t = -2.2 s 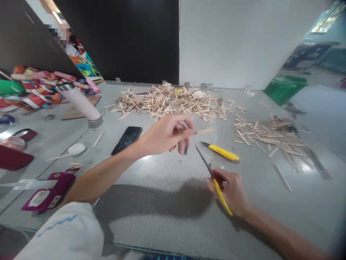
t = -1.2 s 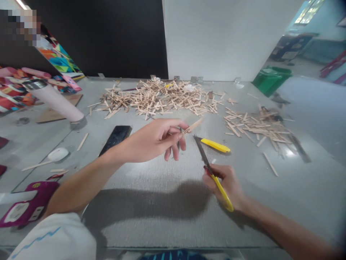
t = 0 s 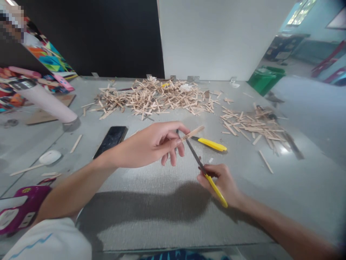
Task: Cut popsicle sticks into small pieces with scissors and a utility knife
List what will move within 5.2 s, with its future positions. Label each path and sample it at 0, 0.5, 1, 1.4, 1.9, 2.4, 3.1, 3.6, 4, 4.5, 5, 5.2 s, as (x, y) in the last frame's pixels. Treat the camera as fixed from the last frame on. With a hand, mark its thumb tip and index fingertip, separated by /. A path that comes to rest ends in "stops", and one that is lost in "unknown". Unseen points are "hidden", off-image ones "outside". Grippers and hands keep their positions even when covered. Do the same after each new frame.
wooden popsicle stick: (190, 134) (191, 134) (191, 134) (191, 134) (191, 134) (189, 134) (194, 127) (187, 127) (190, 135) (187, 139) (188, 138) (189, 134)
left hand: (185, 140)/(191, 138) (186, 140)/(191, 138) (186, 140)/(191, 138) (186, 141)/(190, 138) (182, 140)/(191, 139) (186, 140)/(189, 143) (192, 134)/(197, 136) (179, 130)/(185, 130) (182, 135)/(184, 141) (184, 140)/(182, 146) (184, 139)/(183, 143) (190, 137)/(189, 144)
right hand: (193, 176)/(210, 184) (195, 175)/(209, 184) (195, 174)/(210, 182) (195, 174)/(211, 183) (195, 174)/(210, 182) (196, 173)/(213, 182) (195, 177)/(210, 184) (195, 176)/(207, 186) (197, 181)/(209, 193) (193, 183)/(210, 194) (192, 184)/(210, 195) (195, 179)/(211, 195)

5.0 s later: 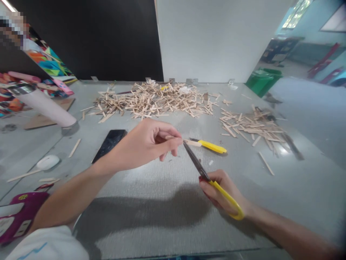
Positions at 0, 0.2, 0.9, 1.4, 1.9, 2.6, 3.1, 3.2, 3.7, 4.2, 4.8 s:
scissors with red and yellow handles: (205, 176) (208, 175) (206, 173) (207, 173) (205, 175) (205, 173) (202, 173) (204, 175) (205, 176) (205, 173) (203, 169)
wooden popsicle stick: (187, 142) (188, 137) (186, 137) (183, 136) (184, 138) (183, 137) (181, 137) (183, 138) (182, 138) (182, 136) (178, 131)
left hand: (183, 142)/(183, 147) (189, 141)/(188, 147) (186, 136)/(185, 148) (182, 133)/(178, 148) (183, 133)/(178, 151) (183, 135)/(179, 151) (184, 138)/(178, 154) (184, 139)/(178, 154) (182, 142)/(176, 152) (183, 137)/(177, 149) (178, 131)/(177, 139)
right hand: (192, 188)/(211, 198) (195, 182)/(211, 199) (195, 179)/(210, 196) (196, 179)/(202, 189) (195, 183)/(203, 194) (195, 179)/(206, 196) (192, 180)/(205, 194) (193, 179)/(207, 195) (196, 181)/(215, 204) (197, 178)/(217, 203) (193, 173)/(208, 194)

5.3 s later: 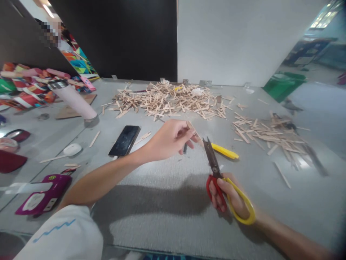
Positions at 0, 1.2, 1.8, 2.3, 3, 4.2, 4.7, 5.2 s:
left hand: (196, 131)/(196, 140) (200, 137)/(201, 147) (200, 138)/(198, 150) (198, 141)/(198, 150) (200, 142)/(198, 152) (202, 138)/(201, 149) (202, 136)/(201, 147) (201, 135)/(202, 146)
right hand: (213, 177)/(214, 197) (207, 177)/(218, 202) (203, 183)/(214, 200) (202, 185)/(218, 204) (203, 180)/(216, 202) (205, 182)/(221, 210) (204, 182)/(217, 204) (207, 181)/(214, 201)

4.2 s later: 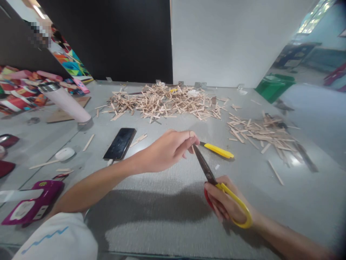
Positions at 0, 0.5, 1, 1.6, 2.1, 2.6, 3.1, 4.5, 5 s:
left hand: (196, 138)/(197, 150) (196, 137)/(197, 148) (195, 136)/(198, 146) (195, 135)/(198, 144) (196, 135)/(199, 146) (197, 137)/(199, 149) (199, 139)/(198, 154) (202, 143)/(191, 158) (199, 140)/(191, 154)
right hand: (201, 182)/(217, 209) (200, 182)/(214, 203) (203, 181)/(211, 200) (203, 181)/(212, 202) (202, 183)/(211, 203) (198, 183)/(211, 201) (196, 184)/(213, 206) (207, 186)/(221, 214) (205, 186)/(216, 209)

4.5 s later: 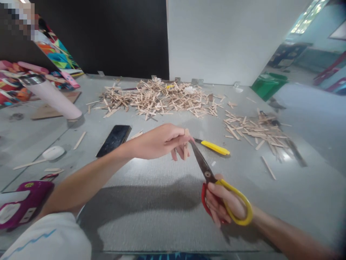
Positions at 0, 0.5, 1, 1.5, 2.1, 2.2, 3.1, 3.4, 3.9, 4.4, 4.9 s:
scissors with red and yellow handles: (210, 177) (208, 177) (207, 178) (206, 178) (206, 181) (206, 181) (205, 177) (204, 178) (202, 180) (206, 179) (215, 168)
wooden popsicle stick: (187, 142) (186, 142) (187, 142) (188, 141) (188, 143) (187, 143) (185, 142) (185, 143) (183, 146) (183, 143) (185, 133)
left hand: (199, 140)/(188, 155) (196, 137)/(188, 152) (192, 136)/(192, 149) (194, 138)/(195, 149) (192, 141)/(193, 152) (190, 141)/(195, 152) (192, 138)/(193, 148) (190, 140)/(191, 150) (186, 144)/(186, 157) (189, 144)/(191, 154) (190, 127)/(188, 138)
right hand: (204, 183)/(217, 209) (202, 183)/(213, 205) (197, 184)/(211, 203) (193, 182)/(211, 203) (193, 187)/(213, 211) (193, 186)/(215, 214) (197, 184)/(210, 201) (194, 186)/(212, 202) (191, 186)/(210, 202) (203, 184)/(222, 209) (219, 169)/(216, 198)

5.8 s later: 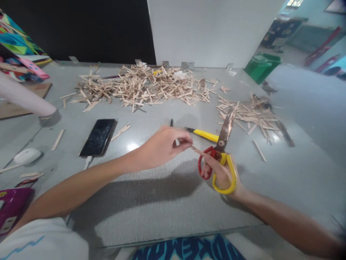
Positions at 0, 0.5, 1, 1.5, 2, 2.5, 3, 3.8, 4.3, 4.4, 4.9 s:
scissors with red and yellow handles: (220, 147) (219, 146) (219, 145) (221, 145) (213, 153) (202, 164) stops
wooden popsicle stick: (197, 150) (198, 150) (197, 150) (196, 150) (185, 125) (184, 118) (184, 119) (186, 119) (187, 120) (186, 121) (188, 123)
left hand: (191, 144)/(191, 149) (189, 146)/(189, 151) (182, 148)/(189, 153) (186, 143)/(189, 146) (188, 138)/(183, 138) (188, 133)/(185, 129) (182, 132)/(184, 129) (182, 131)/(184, 129) (181, 134)/(185, 131) (182, 135)/(186, 132) (184, 137)/(187, 135)
right hand: (203, 152)/(207, 174) (202, 150)/(206, 173) (201, 151)/(207, 171) (204, 150)/(207, 170) (206, 160)/(202, 175) (193, 173)/(201, 187) (193, 172)/(202, 187) (193, 171)/(203, 187) (192, 170)/(203, 187) (191, 170)/(203, 187) (187, 170)/(201, 183)

